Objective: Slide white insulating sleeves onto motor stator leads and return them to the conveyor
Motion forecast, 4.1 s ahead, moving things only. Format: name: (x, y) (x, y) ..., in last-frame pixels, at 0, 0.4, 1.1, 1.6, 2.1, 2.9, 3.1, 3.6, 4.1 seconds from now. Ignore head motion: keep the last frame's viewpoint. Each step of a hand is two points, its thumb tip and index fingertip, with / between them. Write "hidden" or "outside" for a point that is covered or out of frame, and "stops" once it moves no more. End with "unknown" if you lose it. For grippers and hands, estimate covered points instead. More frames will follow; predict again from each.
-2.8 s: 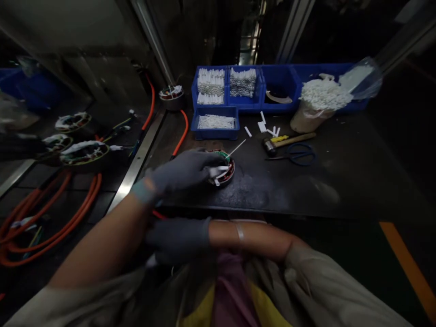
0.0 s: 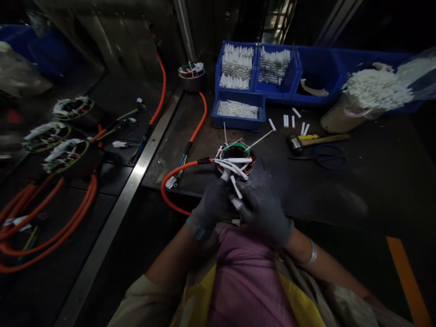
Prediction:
motor stator with orange cable: (235, 162) (232, 162) (229, 172) (235, 175) (237, 176) (233, 178) (232, 177) stops
white insulating sleeve: (236, 188) (219, 193) hidden hidden hidden hidden hidden hidden hidden
left hand: (240, 190)/(239, 180) (231, 174)/(228, 191) unknown
right hand: (235, 199)/(232, 188) (242, 175)/(233, 163) (234, 180)/(228, 177) (241, 219)/(237, 207) (237, 202)/(238, 201) (239, 200)/(243, 193) (240, 193)/(241, 187) (241, 194)/(239, 187) (241, 192)/(246, 190)

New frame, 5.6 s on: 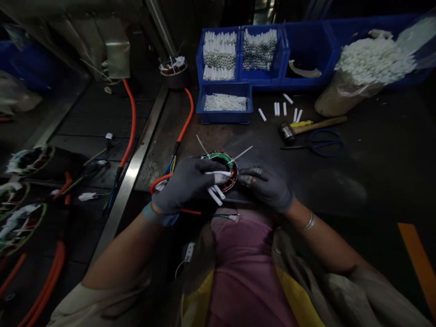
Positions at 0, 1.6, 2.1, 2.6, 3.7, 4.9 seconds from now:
left hand: (229, 178)/(228, 173) (217, 175)/(222, 170) (213, 170)/(218, 169) (212, 193)/(214, 188) (217, 193)/(218, 174) (220, 181)/(213, 183)
right hand: (244, 183)/(233, 180) (228, 183)/(224, 180) (227, 175)/(222, 175) (225, 177)/(219, 175) (220, 194)/(216, 189) (232, 181)/(229, 174)

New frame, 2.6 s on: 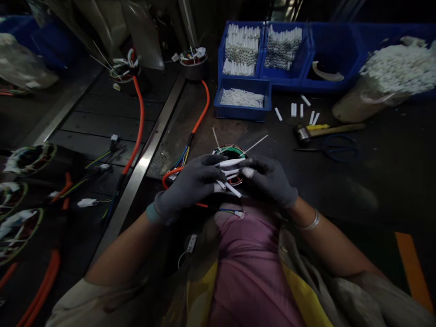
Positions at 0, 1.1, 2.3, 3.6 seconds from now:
left hand: (228, 185)/(230, 181) (231, 186)/(234, 167) (235, 175)/(227, 176) (233, 191)/(237, 175)
right hand: (242, 171)/(236, 168) (236, 187)/(231, 182) (247, 176)/(245, 168) (246, 177)/(244, 173)

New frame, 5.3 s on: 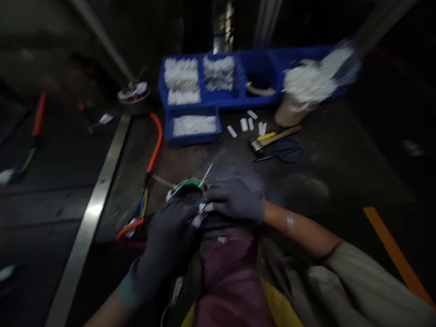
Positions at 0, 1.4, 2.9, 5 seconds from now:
motor stator with orange cable: (187, 200) (197, 192) (192, 192) (196, 189)
wooden-handled mallet: (274, 140) (274, 140) (274, 140) (246, 177)
left hand: (200, 210)/(208, 205) (203, 199)/(201, 203) (202, 201)/(203, 201) (198, 208)/(202, 189)
right hand: (205, 207)/(203, 205) (235, 228)/(229, 227) (208, 198)/(215, 204) (237, 192)/(230, 195)

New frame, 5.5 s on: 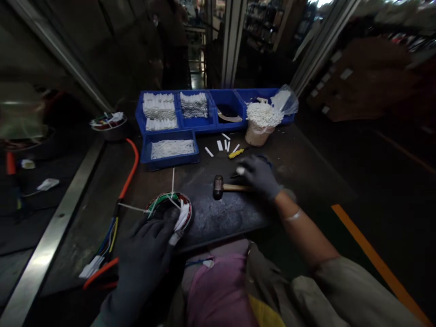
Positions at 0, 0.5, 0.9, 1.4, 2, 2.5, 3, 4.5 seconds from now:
motor stator with orange cable: (170, 216) (170, 212) (170, 213) (173, 211) (177, 211) (175, 214) (175, 215) (171, 216)
wooden-handled mallet: (235, 188) (244, 189) stops
white cable tie: hidden hidden hidden (223, 162) (216, 217) (209, 237) (210, 237) (185, 216)
left hand: (172, 230)/(180, 210) (164, 233)/(180, 211) (170, 228)/(179, 210) (177, 223)/(180, 206) (179, 224)/(185, 210) (179, 223)/(185, 209) (179, 224)/(186, 210) (180, 230)/(190, 213)
right hand: (240, 167)/(237, 163) (274, 102)/(271, 99) (271, 109)/(267, 105) (248, 150)/(246, 146) (241, 239)/(246, 231) (231, 261)/(233, 255) (233, 256)/(237, 253) (193, 223)/(183, 217)

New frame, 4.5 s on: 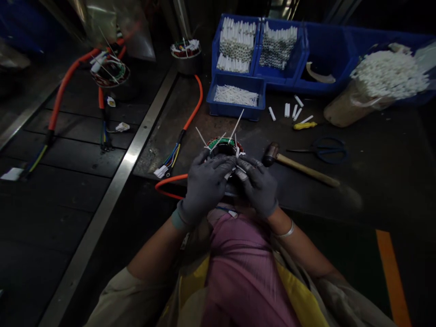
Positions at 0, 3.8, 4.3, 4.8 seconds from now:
white cable tie: (236, 163) hidden (234, 172) (231, 169)

